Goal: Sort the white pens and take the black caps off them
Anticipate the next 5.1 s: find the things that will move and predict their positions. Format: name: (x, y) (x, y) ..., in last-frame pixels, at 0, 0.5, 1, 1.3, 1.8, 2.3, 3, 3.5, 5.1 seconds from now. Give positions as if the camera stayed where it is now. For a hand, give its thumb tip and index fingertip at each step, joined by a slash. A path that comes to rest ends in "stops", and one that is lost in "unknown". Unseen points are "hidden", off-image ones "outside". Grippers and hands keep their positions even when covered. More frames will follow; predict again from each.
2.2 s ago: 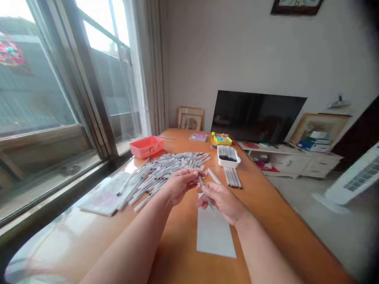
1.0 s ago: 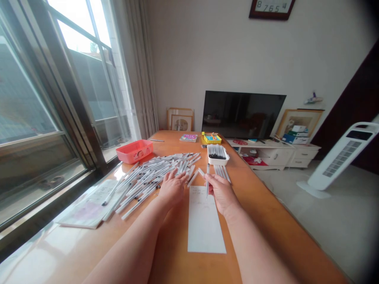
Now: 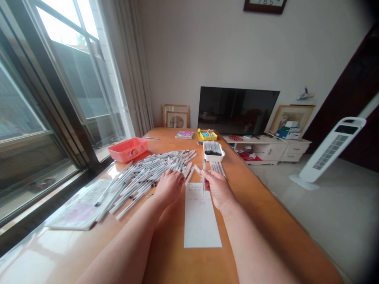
white pen: (204, 177) (202, 175) (202, 171) (200, 171) (197, 171) (194, 172) (194, 172) (190, 169) hidden
left hand: (183, 180)/(185, 182) (187, 173)/(185, 176) (185, 172)/(183, 176) (186, 172)/(184, 178) (185, 172)/(183, 177) (185, 171)/(183, 177) (183, 171)/(180, 177) (179, 169)/(175, 176) (179, 170)/(177, 175)
right hand: (202, 170)/(202, 176) (202, 169)/(204, 174) (204, 168)/(206, 170) (202, 169)/(203, 170) (201, 169)/(201, 170) (201, 169)/(201, 170) (196, 171)/(197, 170) (208, 170)/(209, 167) unknown

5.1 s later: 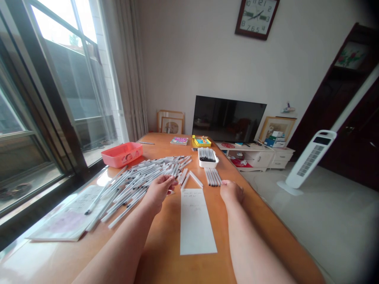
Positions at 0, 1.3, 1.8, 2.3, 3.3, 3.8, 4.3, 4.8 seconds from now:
thin black pen refill: hidden hidden (161, 196) (161, 196) (174, 191) (191, 188) (204, 179) (205, 178)
left hand: (177, 176)/(174, 181) (174, 176)/(172, 180) (165, 171)/(163, 176) (162, 182)/(160, 181) (168, 198)/(166, 200) (186, 188)/(184, 192) (183, 189)/(181, 190) (179, 193)/(178, 192)

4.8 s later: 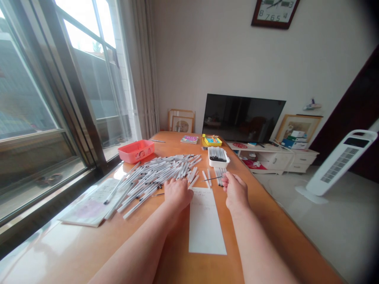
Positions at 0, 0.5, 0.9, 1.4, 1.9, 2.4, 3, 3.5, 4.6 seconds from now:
white pen barrel: (194, 181) (192, 180) (195, 179) (198, 181) (201, 183) (202, 184) (203, 184) (205, 181) (207, 179)
thin black pen refill: (215, 177) (222, 175) (224, 175) (224, 176) (224, 177) (224, 178) (224, 177) hidden hidden
left hand: (189, 190)/(187, 190) (182, 186)/(183, 188) (183, 185)/(184, 186) (185, 185)/(185, 187) (187, 186)/(187, 189) (188, 188)/(188, 190) (192, 190)/(190, 191) (194, 189)/(192, 190) (169, 177)/(170, 175)
right hand: (226, 172)/(224, 175) (234, 174)/(231, 175) (237, 173)/(235, 174) (236, 172)/(234, 174) (236, 172)/(234, 173) (236, 170)/(234, 170) (236, 170)/(234, 169) (220, 170)/(216, 170) (207, 180)/(205, 178)

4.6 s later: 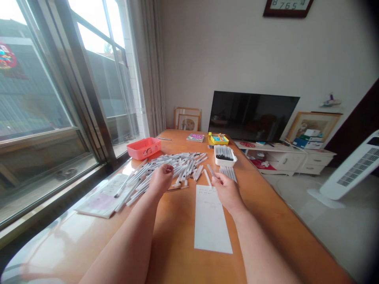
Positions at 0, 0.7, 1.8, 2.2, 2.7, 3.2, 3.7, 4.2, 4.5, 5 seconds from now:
white pen barrel: (214, 177) (215, 178) (208, 180) (203, 183) stops
left hand: (175, 174)/(176, 172) (165, 182)/(168, 179) (189, 175)/(190, 172) (191, 176)/(191, 174) (192, 179)/(193, 177) (192, 178)/(193, 175) (194, 173)/(189, 180) (192, 171)/(191, 176) (193, 173)/(190, 179) (186, 171)/(183, 175)
right hand: (213, 178)/(211, 176) (213, 179)/(211, 177) (208, 182)/(203, 180) (206, 184)/(200, 182) (205, 185)/(199, 183) (205, 186)/(199, 185) (205, 186)/(200, 183) (205, 185)/(203, 191) (205, 185)/(203, 191) (205, 186)/(205, 193)

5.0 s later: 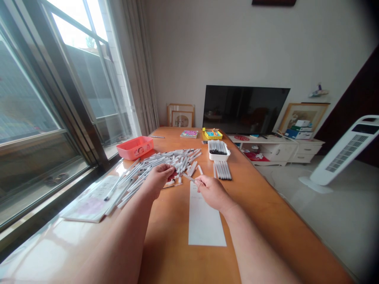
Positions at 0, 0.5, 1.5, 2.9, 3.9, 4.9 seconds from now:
left hand: (178, 168)/(175, 173) (169, 179)/(173, 178) (177, 178)/(177, 178) (182, 176)/(181, 173) (183, 172)/(183, 174) (177, 171)/(174, 173)

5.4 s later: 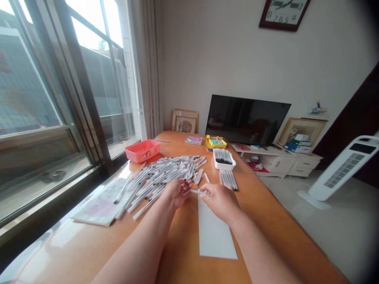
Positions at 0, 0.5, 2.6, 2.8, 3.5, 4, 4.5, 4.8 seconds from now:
white pen barrel: (207, 179) (207, 179) (207, 179) (207, 179) (207, 179) (207, 180) (202, 192) (202, 198)
left hand: (186, 180)/(185, 180) (178, 177)/(176, 176) (166, 171)/(164, 172) (167, 172)/(165, 172) (169, 172)/(167, 172) (167, 172)/(166, 172) (164, 171)/(162, 171) (160, 171)/(158, 170)
right hand: (202, 195)/(201, 192) (205, 194)/(206, 194) (217, 158)/(216, 156) (220, 165)/(219, 165) (216, 185)/(216, 187) (205, 184)/(210, 185) (213, 200)/(211, 198) (215, 205)/(212, 203)

